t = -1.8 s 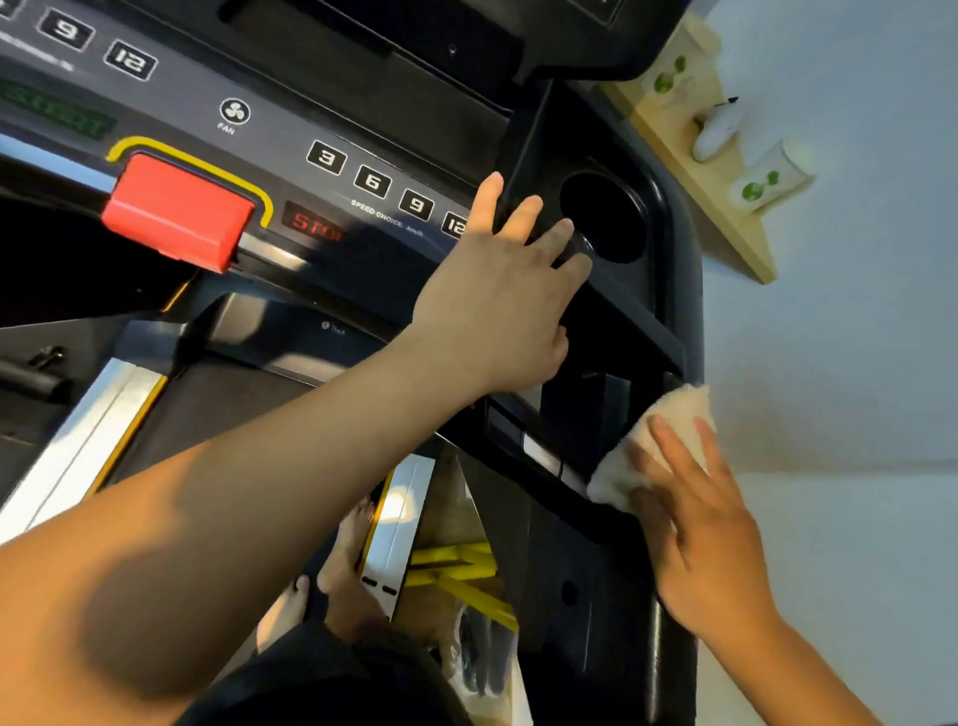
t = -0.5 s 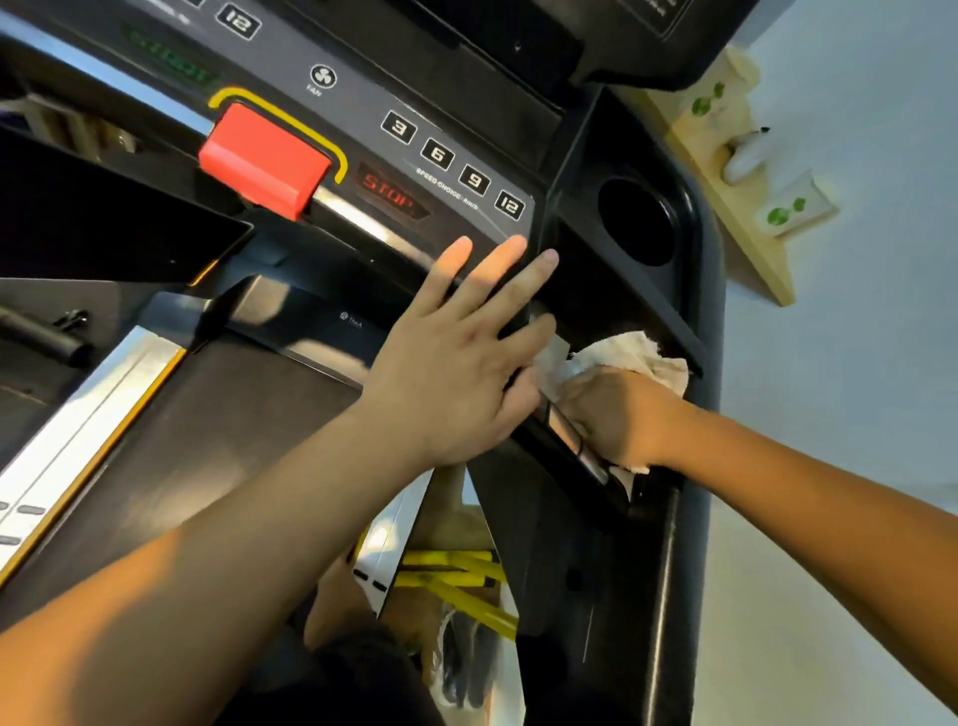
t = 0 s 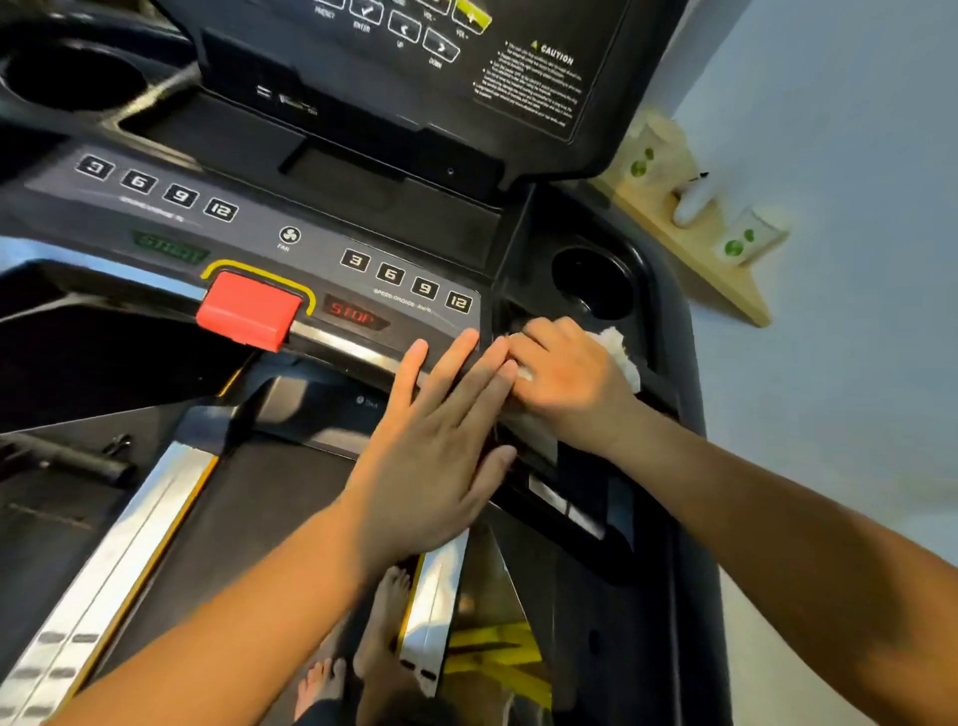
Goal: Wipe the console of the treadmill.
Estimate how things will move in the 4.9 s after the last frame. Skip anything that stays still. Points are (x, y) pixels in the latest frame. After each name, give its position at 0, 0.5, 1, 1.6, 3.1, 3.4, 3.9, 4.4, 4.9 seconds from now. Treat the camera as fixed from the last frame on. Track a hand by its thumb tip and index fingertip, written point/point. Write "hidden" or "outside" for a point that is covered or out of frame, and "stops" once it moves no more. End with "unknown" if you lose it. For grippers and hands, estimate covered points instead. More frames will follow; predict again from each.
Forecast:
white cleaning cloth: (611, 359) (558, 340) (557, 330) (515, 361) (543, 513) (479, 456) (579, 537) (658, 474) (676, 466)
left hand: (511, 439)/(507, 366) (488, 461)/(481, 376) (489, 464)/(479, 376) (489, 348)/(501, 279) (472, 334)/(508, 289) (480, 355)/(506, 305) (539, 513)/(524, 458) (547, 497)/(543, 494) (536, 503)/(549, 492)
right hand: (524, 376)/(526, 377) (541, 354)/(531, 350) (560, 369)/(543, 337) (510, 351)/(523, 329) (543, 567)/(538, 502) (459, 490)/(479, 423) (570, 588)/(575, 535) (641, 501)/(661, 456) (656, 477)/(697, 438)

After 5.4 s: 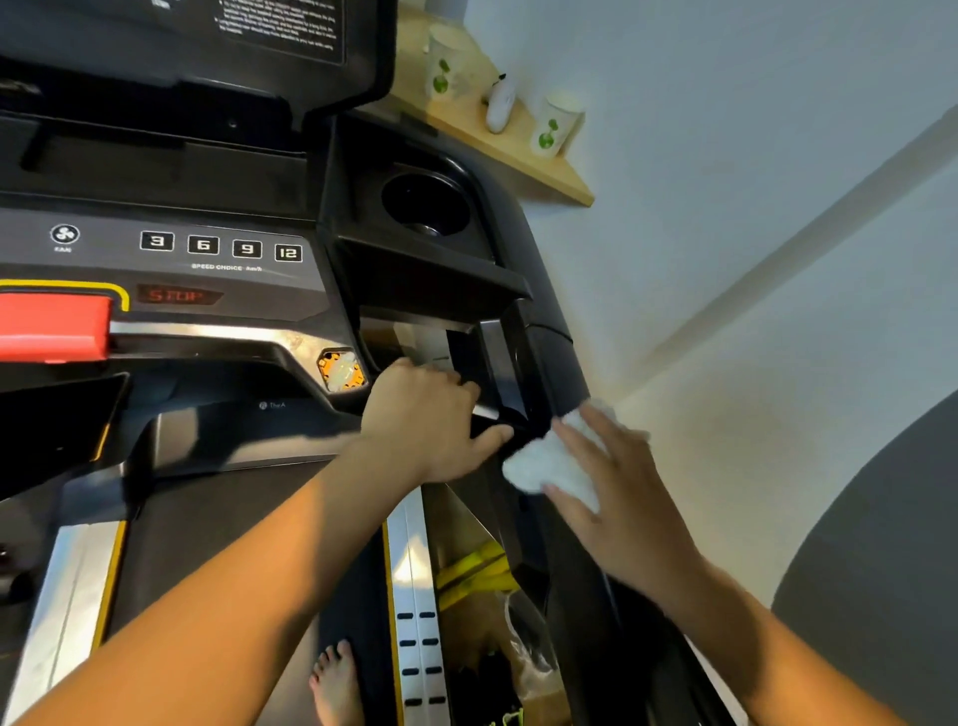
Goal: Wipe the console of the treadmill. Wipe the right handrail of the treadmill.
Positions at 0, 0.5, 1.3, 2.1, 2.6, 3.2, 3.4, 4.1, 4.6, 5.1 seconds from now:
white cleaning cloth: (557, 457) (594, 486) (525, 355) (602, 473) (610, 462) (566, 359) (587, 415) (605, 430) (599, 450) (600, 401)
left hand: (510, 420)/(468, 377) (506, 440)/(497, 365) (467, 490)/(485, 412) (578, 420)/(572, 349) (599, 336)/(581, 284) (579, 320)/(579, 289) (585, 321)/(581, 296) (580, 314)/(586, 318) (589, 308)/(599, 334) (567, 357)/(574, 349)
right hand: (547, 483)/(559, 417) (588, 490)/(591, 438) (511, 404)/(501, 362) (610, 478)/(613, 458) (622, 481)/(617, 469) (572, 364)/(543, 376) (600, 423)/(565, 421) (613, 422)/(579, 411) (601, 458)/(573, 458) (613, 397)/(588, 392)

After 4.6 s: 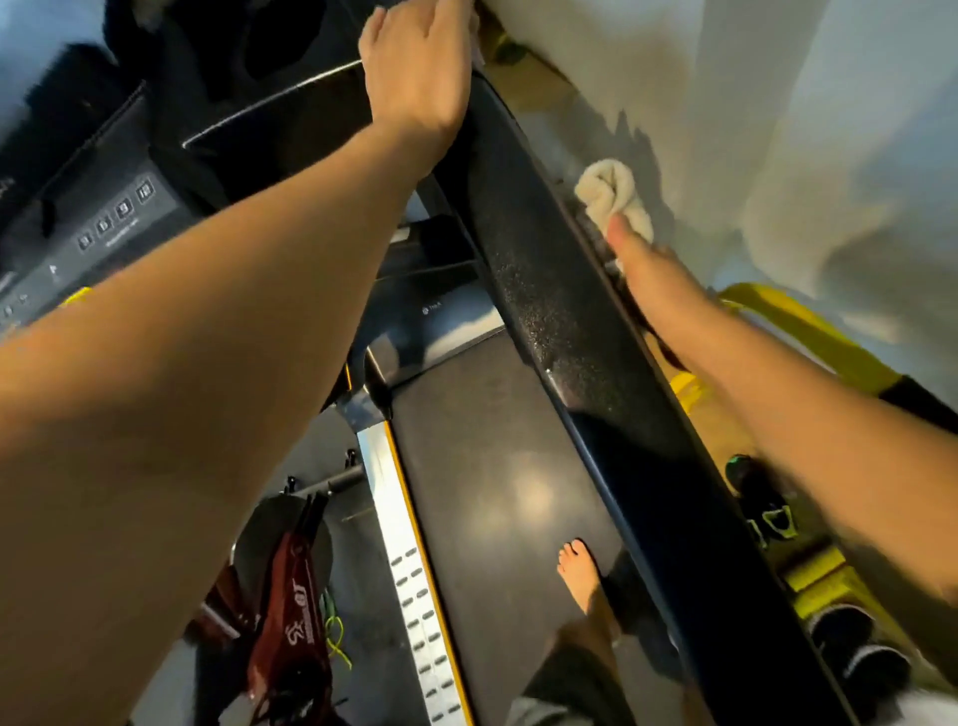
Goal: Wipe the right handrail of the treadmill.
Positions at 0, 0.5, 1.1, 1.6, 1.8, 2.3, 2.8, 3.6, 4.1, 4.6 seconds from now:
white cleaning cloth: (612, 202) (530, 137) (549, 371) (514, 236) (642, 471) (511, 172) (615, 296) (493, 98) (608, 219) (532, 111)
left hand: (438, 5)/(468, 36) (446, 106)/(484, 83) (445, 102)/(489, 79) (442, 108)/(488, 83) (444, 102)/(488, 79) (440, 104)/(485, 77) (444, 94)/(480, 69) (439, 57)/(478, 28) (451, 76)/(481, 58) (473, 68)/(486, 61)
right hand: (606, 213)/(590, 231) (530, 119)/(518, 134) (530, 403)/(562, 353) (496, 227)/(532, 181) (604, 501)/(626, 412) (489, 148)/(519, 137) (613, 289)/(612, 293) (481, 114)/(501, 134) (590, 215)/(583, 235) (536, 108)/(524, 141)

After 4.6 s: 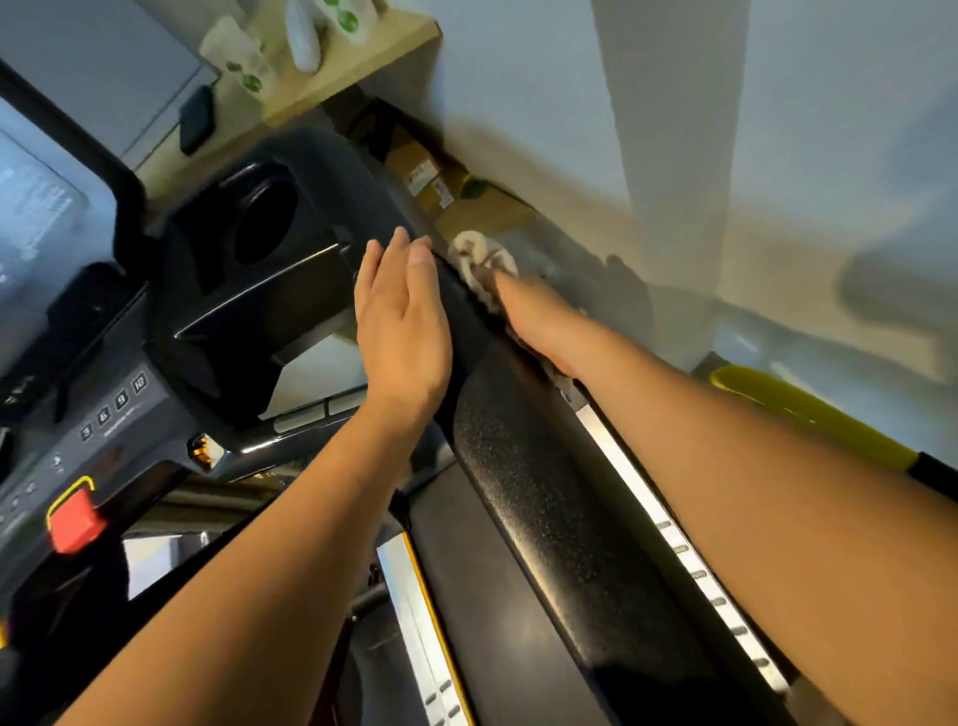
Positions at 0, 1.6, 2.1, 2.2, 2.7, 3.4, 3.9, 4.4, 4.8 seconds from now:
white cleaning cloth: (481, 265) (599, 421) (572, 381) (618, 448) (556, 355) (498, 366) (419, 444) (432, 467) (440, 392)
left hand: (414, 253)/(429, 238) (468, 248)/(476, 269) (458, 244)/(477, 265) (457, 244)/(478, 268) (458, 245)/(481, 269) (401, 243)/(463, 266) (392, 432)/(401, 406) (356, 484)/(328, 442) (468, 434)/(441, 403)
right hand: (482, 264)/(478, 289) (585, 440)/(564, 429) (574, 399)/(557, 407) (601, 468)/(580, 474) (571, 383)/(555, 376) (495, 368)/(511, 305) (300, 394)/(378, 387) (373, 326)/(405, 273) (420, 388)/(455, 299)

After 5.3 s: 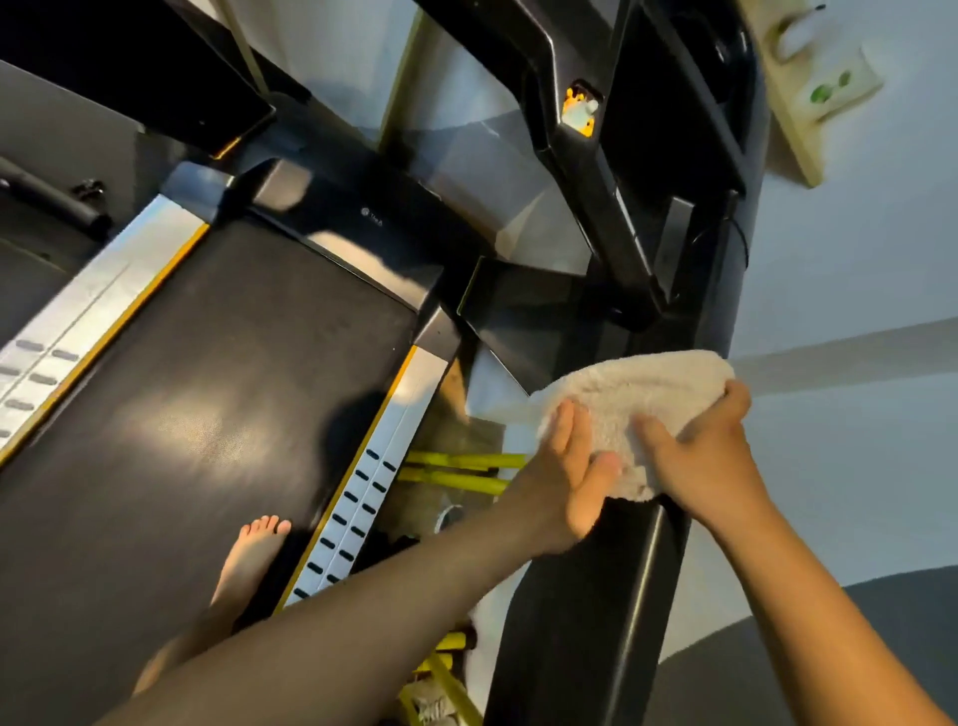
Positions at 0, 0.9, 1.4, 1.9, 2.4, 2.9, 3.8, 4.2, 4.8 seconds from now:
white cleaning cloth: (632, 407) (651, 331) (629, 423) (654, 343) (625, 426) (620, 543) (604, 480) (639, 334) (630, 441)
left hand: (594, 423)/(581, 407) (622, 359)/(588, 325) (600, 430)/(562, 388) (629, 370)/(578, 345) (594, 440)/(550, 403) (570, 552)/(565, 515) (566, 519)/(541, 486) (602, 365)/(572, 348) (589, 494)/(562, 477)
right hand: (641, 401)/(717, 356) (638, 356)/(738, 299) (613, 439)/(714, 395) (628, 370)/(720, 337) (601, 437)/(704, 392) (565, 578)/(669, 518) (611, 478)/(703, 431) (658, 342)/(738, 314) (633, 454)/(712, 428)

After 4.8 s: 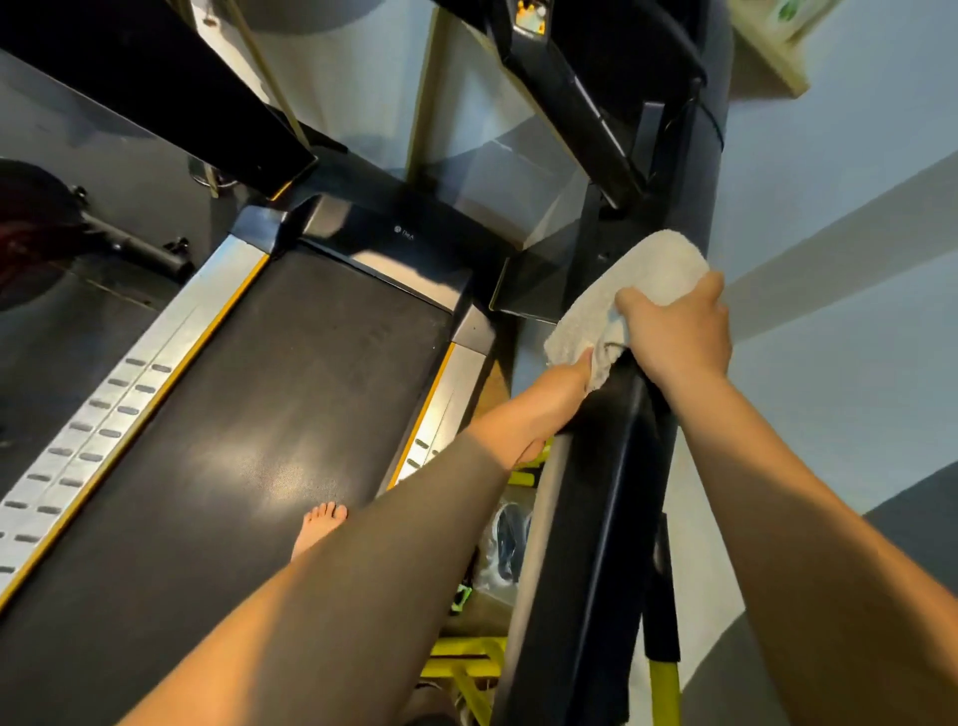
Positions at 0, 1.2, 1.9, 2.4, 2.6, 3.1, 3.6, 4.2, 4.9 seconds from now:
white cleaning cloth: (626, 299) (699, 217) (707, 170) (718, 224) (700, 309) (684, 314) (682, 255) (687, 180) (698, 220)
left hand: (594, 353)/(576, 362) (718, 213)/(715, 139) (737, 158)/(752, 124) (725, 203)/(729, 188) (708, 310)/(714, 264) (732, 382)/(715, 366) (726, 242)/(712, 254) (732, 157)/(724, 180) (728, 211)/(723, 210)
right hand: (624, 297)/(703, 275) (709, 286)/(677, 287) (701, 201)/(675, 199) (718, 296)/(685, 287) (712, 392)/(665, 379) (695, 347)/(659, 324) (715, 252)/(692, 246) (715, 183)/(700, 175) (685, 300)/(681, 274)

